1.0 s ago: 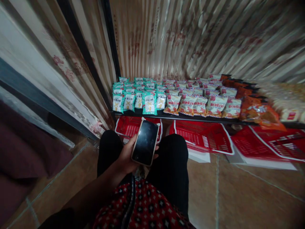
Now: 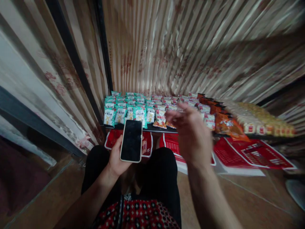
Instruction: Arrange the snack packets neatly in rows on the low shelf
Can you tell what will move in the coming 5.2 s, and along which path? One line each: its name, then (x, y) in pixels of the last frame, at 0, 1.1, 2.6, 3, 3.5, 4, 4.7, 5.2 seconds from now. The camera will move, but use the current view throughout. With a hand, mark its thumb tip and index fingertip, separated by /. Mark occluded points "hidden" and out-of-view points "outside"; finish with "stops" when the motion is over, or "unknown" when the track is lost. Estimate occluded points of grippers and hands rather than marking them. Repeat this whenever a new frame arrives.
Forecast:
smartphone in a light case: (132, 141) (136, 144) (134, 146) (133, 146) (133, 148) (133, 145) (135, 148) (134, 147)
left hand: (124, 136)/(136, 133) (129, 141)/(140, 138) (127, 142)/(138, 139) (125, 141)/(137, 138) (124, 143)/(138, 139) (125, 141)/(137, 138) (127, 144)/(138, 141) (127, 144)/(137, 140)

